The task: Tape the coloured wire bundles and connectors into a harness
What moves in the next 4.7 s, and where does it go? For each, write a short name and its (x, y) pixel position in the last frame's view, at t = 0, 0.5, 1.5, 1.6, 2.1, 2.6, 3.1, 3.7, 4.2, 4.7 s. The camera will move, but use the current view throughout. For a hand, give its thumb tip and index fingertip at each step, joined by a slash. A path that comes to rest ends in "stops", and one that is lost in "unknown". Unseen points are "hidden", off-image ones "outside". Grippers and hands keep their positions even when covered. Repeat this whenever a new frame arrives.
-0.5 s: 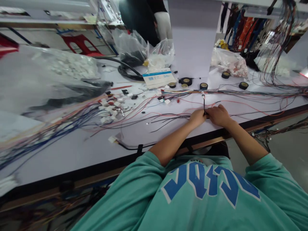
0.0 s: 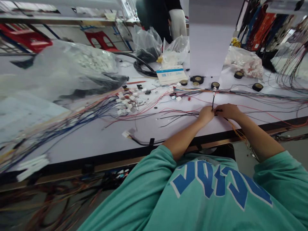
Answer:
black tape roll: (216, 112) (216, 109) hidden hidden hidden hidden (238, 97) (240, 100) stops
taped harness with white connectors and yellow wires: (212, 112) (210, 110) (210, 113) (211, 113) (210, 112) (206, 112) (201, 116) (213, 114) (210, 112) (207, 112)
left hand: (214, 111)/(214, 113) (210, 109)/(210, 111) (210, 106)/(209, 114) (211, 107)/(210, 114) (200, 103)/(200, 102) (204, 114)/(198, 110) (181, 126)/(176, 118) (210, 115)/(212, 114) (222, 122)/(218, 117) (216, 130)/(216, 128)
right hand: (216, 112)/(215, 112) (213, 115)/(211, 117) (223, 104)/(222, 106) (223, 104)/(222, 106) (224, 103)/(223, 104) (234, 101)/(232, 96) (237, 100)/(238, 94) (231, 125)/(232, 126) (220, 124)/(219, 123) (218, 118)/(212, 115)

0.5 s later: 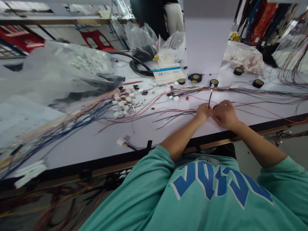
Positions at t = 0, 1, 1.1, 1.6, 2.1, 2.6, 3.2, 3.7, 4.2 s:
black tape roll: (215, 108) hidden hidden hidden hidden (239, 95) (240, 98) stops
taped harness with white connectors and yellow wires: (209, 109) (210, 112) (210, 112) (209, 111) (205, 111) (200, 115) (213, 113) (209, 111) (206, 111)
left hand: (209, 107)/(210, 110) (209, 105)/(208, 114) (210, 106)/(209, 113) (198, 102)/(199, 101) (203, 113)/(197, 109) (180, 126)/(174, 118) (209, 114)/(211, 113) (221, 122)/(217, 117) (216, 130)/(215, 128)
right hand: (212, 115)/(211, 117) (223, 103)/(222, 104) (222, 103)/(221, 104) (224, 101)/(222, 103) (234, 99)/(232, 94) (238, 98)/(238, 91) (231, 124)/(233, 125) (219, 124)/(219, 123) (217, 117)/(211, 114)

